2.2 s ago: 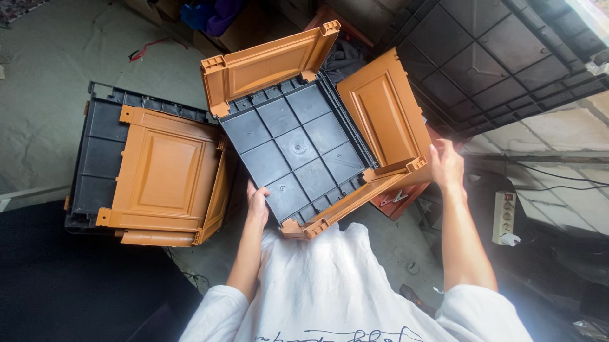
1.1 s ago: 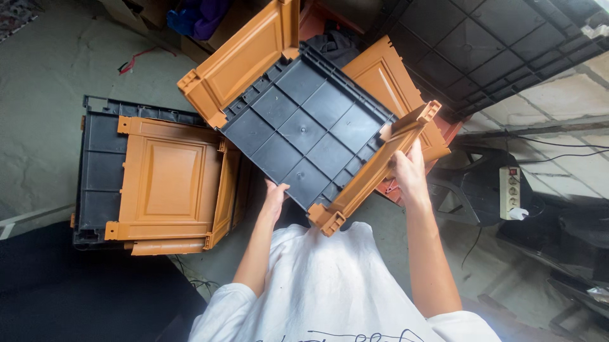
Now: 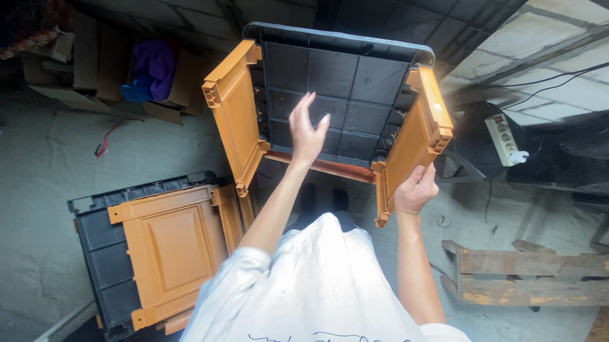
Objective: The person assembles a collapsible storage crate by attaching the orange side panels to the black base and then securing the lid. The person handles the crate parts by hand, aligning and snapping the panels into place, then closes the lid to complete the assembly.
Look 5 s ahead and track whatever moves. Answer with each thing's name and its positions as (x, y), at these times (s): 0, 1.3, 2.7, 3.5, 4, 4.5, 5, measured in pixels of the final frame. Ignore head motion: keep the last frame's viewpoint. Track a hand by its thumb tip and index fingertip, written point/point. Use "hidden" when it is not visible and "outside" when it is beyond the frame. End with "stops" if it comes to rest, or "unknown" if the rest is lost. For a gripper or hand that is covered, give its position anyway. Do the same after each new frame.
black crate base with two orange sides: (333, 103) (317, 118) (324, 133) (361, 148) (359, 143) (358, 133) (350, 132)
wide orange crate panel: (349, 100) (349, 100) (392, 99) (506, 105) (512, 96) (414, 78) (381, 96)
left hand: (326, 120)/(312, 97) (353, 128)/(350, 113) (349, 156)/(352, 140) (385, 173)/(396, 154) (397, 153)/(396, 132) (328, 126)/(334, 119) (315, 127)/(318, 125)
right hand: (421, 165)/(423, 154) (366, 212)/(371, 211) (434, 118)/(448, 117) (525, 165)/(548, 175) (528, 164)/(553, 174) (418, 123)/(440, 111) (385, 152)/(393, 124)

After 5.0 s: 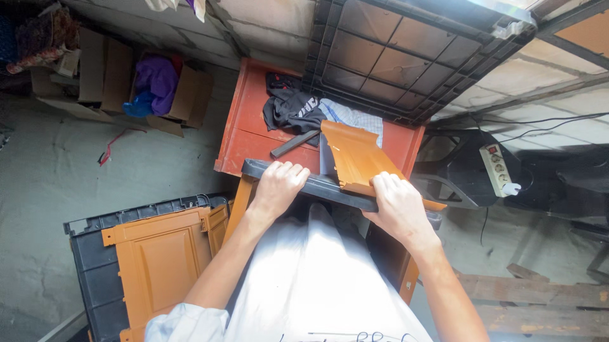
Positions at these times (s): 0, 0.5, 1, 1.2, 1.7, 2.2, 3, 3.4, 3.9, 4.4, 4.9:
black crate base with two orange sides: (331, 192) (327, 189) (323, 176) (326, 183) (332, 185) (344, 140) (349, 139) stops
wide orange crate panel: (364, 160) (359, 156) (362, 148) (365, 160) (442, 139) (513, 159) (412, 196) (360, 239) (331, 240) (338, 225) (336, 208)
left hand: (299, 179)/(301, 179) (290, 169)/(291, 168) (285, 155)/(286, 154) (282, 162)/(285, 161) (282, 161)/(285, 159) (295, 114)/(303, 110) (284, 227)/(323, 216) (319, 249)/(324, 239) (298, 256)/(305, 251) (307, 238)/(313, 233) (309, 224)/(315, 221)
right hand: (366, 212)/(375, 187) (365, 207)/(370, 184) (351, 197)/(373, 175) (371, 185)/(397, 173) (491, 201)/(509, 210) (561, 278)/(565, 256) (560, 319)/(536, 262) (487, 287)/(473, 262) outside/(406, 329) (419, 289)/(430, 266) (412, 270)/(425, 252)

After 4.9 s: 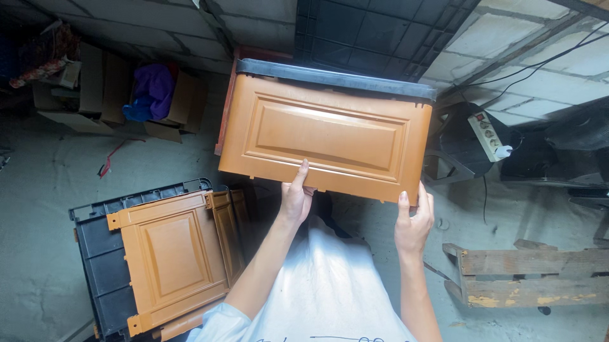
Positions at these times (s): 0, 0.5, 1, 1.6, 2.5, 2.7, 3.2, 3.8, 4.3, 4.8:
wide orange crate panel: (325, 136) (326, 134) (326, 134) (322, 129) (320, 133) (318, 127) (310, 127) (309, 128) (320, 134) (328, 138)
left hand: (302, 162)/(308, 161) (305, 159)/(311, 158) (304, 162)/(310, 158) (296, 160)/(305, 157) (246, 165)/(259, 165) (248, 169)/(258, 168) (237, 169)/(246, 169) (231, 169)/(242, 168) (234, 166)/(245, 164) (238, 161)/(253, 162)
right hand: (403, 194)/(414, 179) (403, 188)/(417, 173) (399, 176)/(421, 159) (396, 143)/(426, 117) (285, 92)/(291, 54) (283, 81)/(284, 56) (284, 77)/(284, 54) (300, 101)/(309, 60) (328, 196)/(316, 209) (384, 190)/(381, 176)

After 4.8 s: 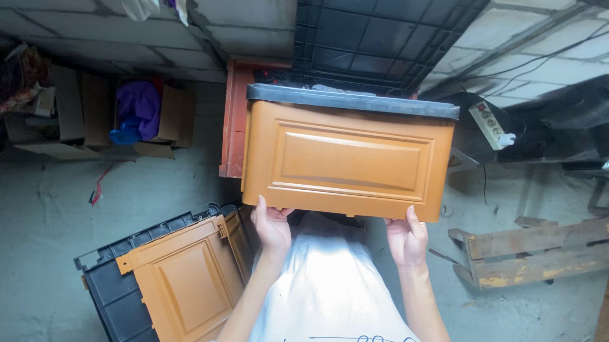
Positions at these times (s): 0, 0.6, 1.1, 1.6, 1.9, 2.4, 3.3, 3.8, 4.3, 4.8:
black crate base with two orange sides: (352, 102) (352, 102) (352, 102) (352, 102) (352, 102) (352, 102) (352, 102) (365, 97) (362, 98) (357, 104)
wide orange crate panel: (349, 160) (344, 162) (347, 163) (347, 163) (345, 161) (348, 161) (346, 157) (344, 155) (333, 156) (339, 159)
left hand: (256, 196)/(272, 194) (262, 197)/(273, 188) (267, 200)/(277, 191) (268, 200)/(275, 193) (266, 200)/(273, 191) (266, 197)/(276, 189) (267, 189)/(281, 177) (271, 192)/(284, 181) (266, 193)/(277, 180) (264, 195)/(275, 182)
right hand: (412, 208)/(407, 193) (407, 210)/(405, 193) (414, 210)/(409, 192) (418, 210)/(412, 191) (417, 207)/(412, 189) (418, 207)/(411, 190) (374, 174)/(362, 157) (271, 102)/(273, 82) (265, 103)/(267, 85) (343, 111)/(345, 87)

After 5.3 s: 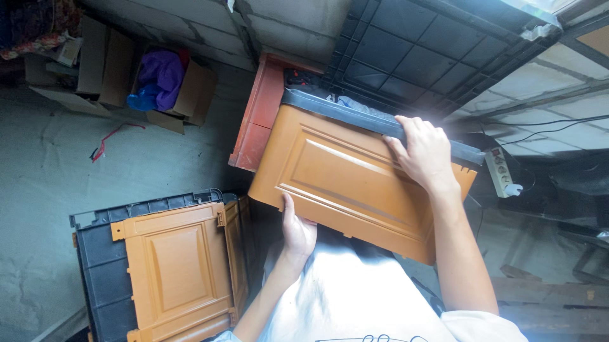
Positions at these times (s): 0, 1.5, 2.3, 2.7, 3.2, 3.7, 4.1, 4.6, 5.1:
black crate base with two orange sides: (379, 123) (357, 121) (353, 127) (352, 126) (352, 127) (351, 127) (351, 124) (349, 123) (351, 129)
wide orange crate panel: (357, 181) (350, 182) (345, 193) (348, 188) (341, 186) (339, 186) (332, 195) (339, 188) (336, 190)
left hand: (283, 198)/(297, 183) (362, 224)/(359, 214) (362, 232)/(360, 224) (364, 226)/(363, 216) (361, 224)/(360, 216) (360, 228)/(362, 221) (350, 236)/(349, 226) (360, 228)/(357, 219) (366, 230)/(364, 223)
right hand: (387, 138)/(399, 117) (458, 150)/(436, 145) (447, 152)/(426, 147) (448, 155)/(426, 148) (450, 158)/(426, 150) (450, 156)/(426, 148) (452, 156)/(429, 149) (455, 156)/(429, 149) (444, 183)/(436, 154)

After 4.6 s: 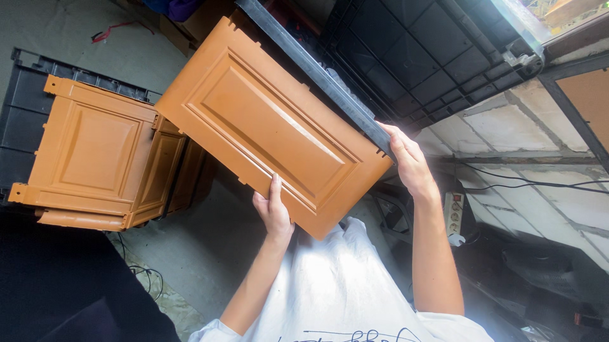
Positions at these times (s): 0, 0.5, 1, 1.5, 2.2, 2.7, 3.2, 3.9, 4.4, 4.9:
black crate base with two orange sides: (314, 71) (316, 83) (315, 86) (316, 84) (318, 85) (315, 85) (313, 85) (312, 84) (315, 90) (307, 69)
wide orange crate panel: (272, 128) (270, 130) (265, 136) (264, 134) (267, 133) (268, 134) (264, 133) (264, 131) (267, 128) (266, 115)
left hand: (273, 178)/(277, 170) (280, 185)/(283, 180) (264, 186)/(267, 177) (264, 185)/(268, 179) (270, 183)/(278, 180) (269, 185)/(275, 181) (262, 182)/(270, 180) (268, 181)/(273, 176) (271, 178)/(276, 175) (275, 165)/(281, 172)
right hand: (391, 136)/(374, 125) (375, 170)/(379, 137) (394, 163)/(380, 145) (375, 173)/(382, 147) (386, 167)/(386, 148) (386, 166)/(384, 147) (387, 170)/(380, 149) (376, 171)/(379, 151) (370, 167)/(375, 153) (298, 103)/(325, 66)

